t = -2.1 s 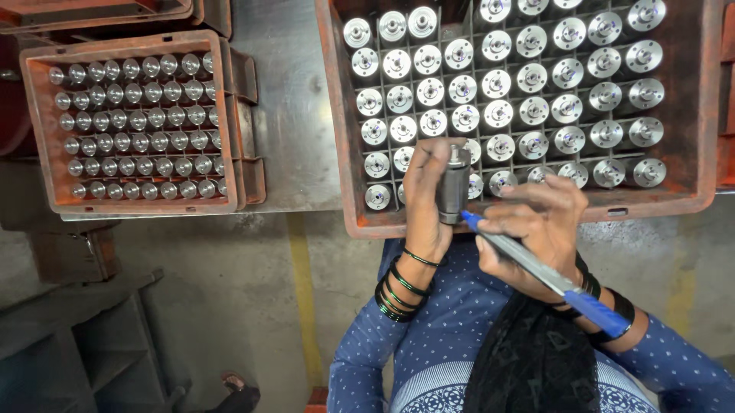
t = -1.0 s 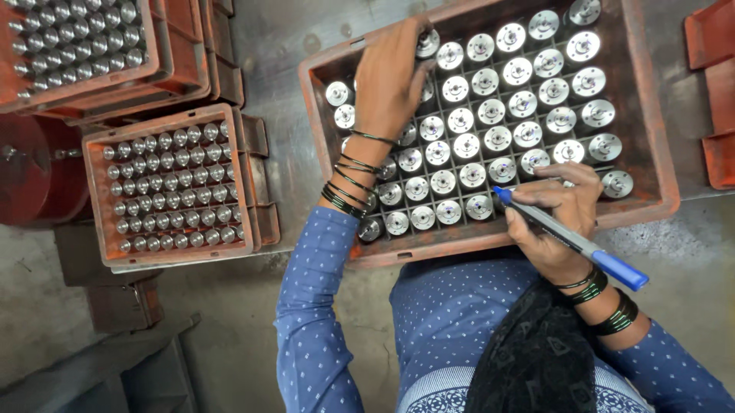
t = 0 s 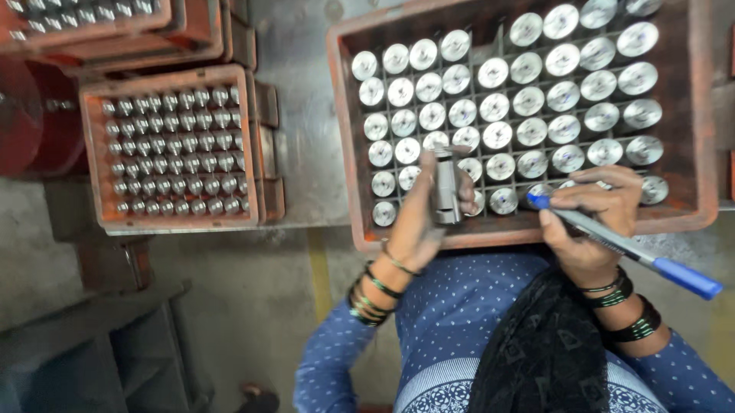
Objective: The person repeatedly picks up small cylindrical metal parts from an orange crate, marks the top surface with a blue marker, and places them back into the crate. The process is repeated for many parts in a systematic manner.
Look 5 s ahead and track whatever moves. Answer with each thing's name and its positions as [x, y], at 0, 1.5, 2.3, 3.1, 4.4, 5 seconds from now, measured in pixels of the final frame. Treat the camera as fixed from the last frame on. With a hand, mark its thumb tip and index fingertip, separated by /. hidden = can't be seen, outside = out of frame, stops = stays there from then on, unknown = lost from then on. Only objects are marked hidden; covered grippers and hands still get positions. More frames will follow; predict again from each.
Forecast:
blue marker: [622, 244] [542, 279] [581, 242] [585, 281] [629, 244] [606, 245]
cylindrical metal part: [526, 30] hidden [528, 34] [476, 201] [542, 35] hidden
left hand: [426, 145]/[466, 156] [443, 161]/[445, 157] [522, 20]/outside [470, 175]/[472, 172] [538, 62]/[539, 15] [568, 20]/outside
right hand: [541, 205]/[561, 200] [477, 235]/[488, 226] [527, 200]/[545, 191] [508, 239]/[523, 225] [562, 196]/[587, 189] [548, 199]/[570, 190]

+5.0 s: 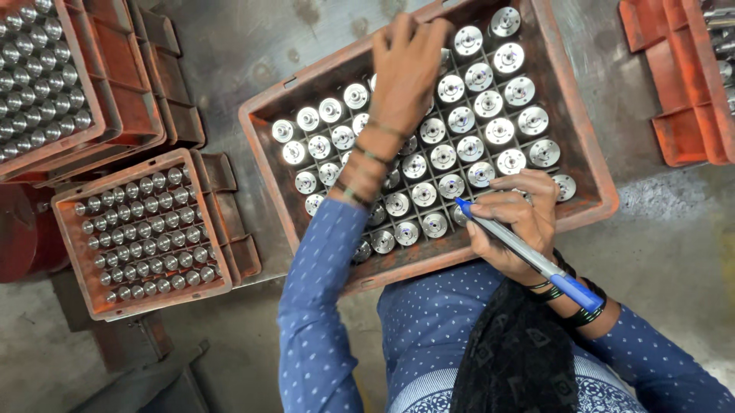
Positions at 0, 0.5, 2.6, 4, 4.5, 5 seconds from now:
blue marker: [528, 254] [562, 233] [555, 251] [580, 249] [528, 279] [530, 280]
cylindrical metal part: [442, 60] [422, 222] hidden [442, 59] stops
cylindrical metal part: [467, 40] [467, 40] [467, 40] [426, 204] [433, 222] [430, 217]
left hand: [446, 49]/[457, 9] [399, 188]/[433, 186] unknown
right hand: [470, 218]/[482, 208] [500, 203]/[514, 183] [490, 206]/[512, 199] [498, 214]/[517, 204] [457, 240]/[470, 232] [456, 244]/[467, 234]

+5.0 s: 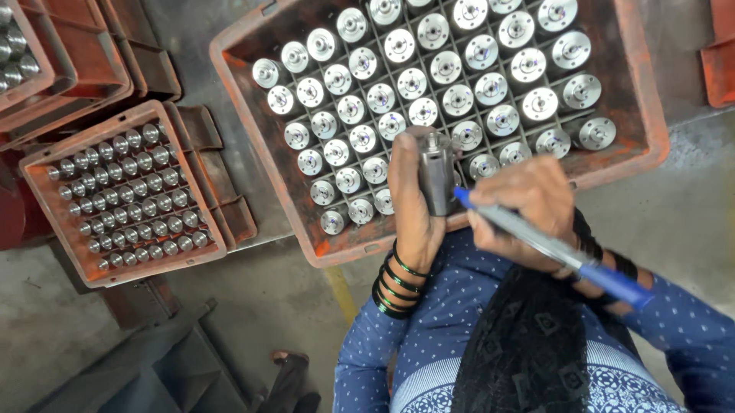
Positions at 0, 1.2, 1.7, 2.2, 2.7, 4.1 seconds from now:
blue marker: [551, 247] [664, 184] [636, 191] [636, 191] [660, 192] [597, 249]
cylindrical metal part: [436, 176] [513, 55] hidden hidden hidden hidden
cylindrical metal part: hidden hidden outside outside [470, 163] [473, 175]
left hand: [401, 138]/[430, 138] [508, 41]/[487, 15] unknown
right hand: [466, 206]/[480, 195] [567, 136]/[608, 123] [547, 135]/[585, 126] [548, 134]/[580, 124] [563, 140]/[604, 127] [501, 193]/[525, 184]

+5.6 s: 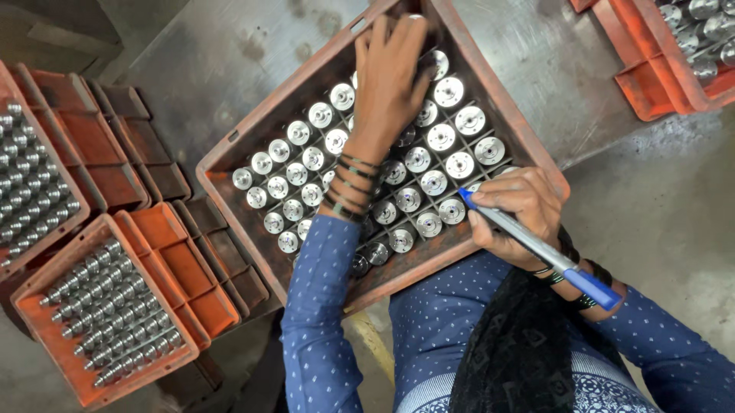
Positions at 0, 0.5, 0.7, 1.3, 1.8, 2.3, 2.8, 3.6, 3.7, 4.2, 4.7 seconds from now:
blue marker: [539, 248] [542, 243] [542, 243] [523, 291] [502, 285] [512, 295] [555, 228] [571, 220] [581, 217] [513, 279] [498, 295]
cylindrical metal part: [434, 64] [431, 59] [325, 144] [410, 242] [406, 238] [404, 235] [434, 62] stops
cylindrical metal part: [407, 89] [407, 89] [407, 89] [407, 89] [407, 89] [407, 89] [384, 132] [344, 208] [377, 220] [407, 235] [405, 233]
left hand: [431, 72]/[426, 27] [434, 79]/[429, 31] [301, 183]/[277, 117] [381, 217]/[406, 210] [362, 207]/[401, 203] [372, 204]/[400, 195] [451, 68]/[429, 25] [327, 188]/[335, 158] [349, 197]/[370, 178] [386, 214]/[403, 205] [375, 203]/[399, 199]
right hand: [471, 203]/[486, 196] [472, 199]/[487, 193] [473, 199]/[491, 193] [442, 253]/[452, 245] [432, 256]/[438, 250] [441, 260]/[450, 252] [477, 191]/[500, 182] [488, 186]/[514, 173] [492, 185]/[519, 170] [433, 249]/[441, 241] [431, 261]/[437, 252]

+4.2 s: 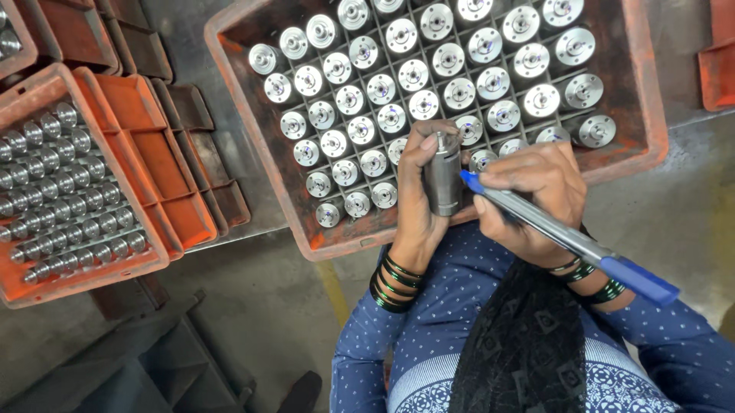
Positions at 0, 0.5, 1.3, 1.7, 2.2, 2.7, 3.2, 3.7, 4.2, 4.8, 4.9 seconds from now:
blue marker: [568, 236] [540, 251] [610, 197] [604, 196] [602, 195] [608, 189] [582, 241] [564, 240] [545, 259] [629, 187] [623, 191]
cylindrical metal part: [444, 172] [441, 170] outside outside outside stops
cylindrical metal part: [474, 6] [474, 6] hidden hidden [459, 13] [403, 120] [449, 179] [448, 176] [443, 173] outside [510, 5]
left hand: [429, 143]/[449, 137] [418, 128]/[444, 131] [532, 6]/outside outside [440, 19]/outside [368, 71]/[406, 59] [434, 142]/[456, 139] [416, 133]/[454, 135] [411, 131]/[437, 135] [504, 15]/outside outside
right hand: [477, 191]/[498, 181] [469, 204]/[485, 194] [535, 142]/[567, 134] [527, 142]/[559, 134] [528, 142]/[560, 134] [530, 140]/[563, 131] [488, 196]/[512, 185] [478, 202]/[499, 193] [471, 207]/[489, 199] [545, 134]/[582, 124] [545, 135]/[582, 128]

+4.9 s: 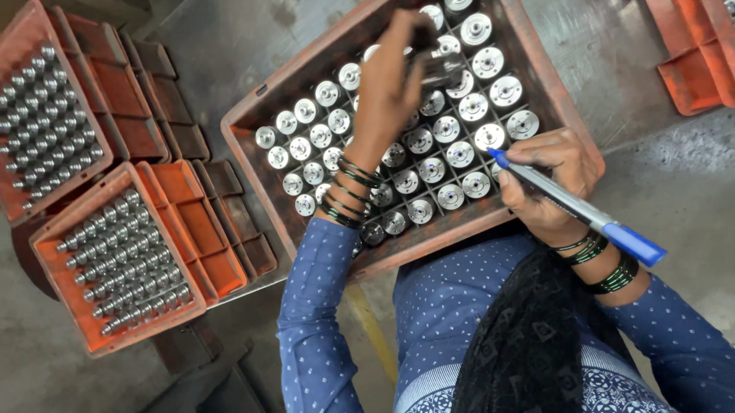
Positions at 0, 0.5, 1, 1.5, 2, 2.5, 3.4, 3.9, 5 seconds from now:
blue marker: [575, 205] [564, 205] [582, 193] [532, 253] [521, 253] [502, 261] [601, 185] [598, 189] [598, 174]
cylindrical metal part: [394, 90] [395, 90] [377, 166] [416, 208] [419, 206] [412, 206] [388, 91] stops
cylindrical metal part: [364, 105] [364, 105] [364, 105] [364, 105] [364, 105] [364, 105] hidden hidden [401, 202]
left hand: [438, 55]/[427, 18] [385, 95]/[403, 64] [340, 170]/[344, 136] [396, 182]/[417, 175] [389, 175]/[422, 171] [378, 175]/[411, 174] [404, 99]/[389, 63] [391, 60]/[356, 22] [367, 169]/[404, 164]
right hand: [498, 165]/[527, 155] [493, 163]/[517, 153] [500, 159]/[528, 142] [454, 230]/[467, 214] [445, 224]/[454, 214] [439, 229]/[444, 218] [513, 154]/[545, 140] [512, 156]/[543, 140] [518, 158]/[537, 139]

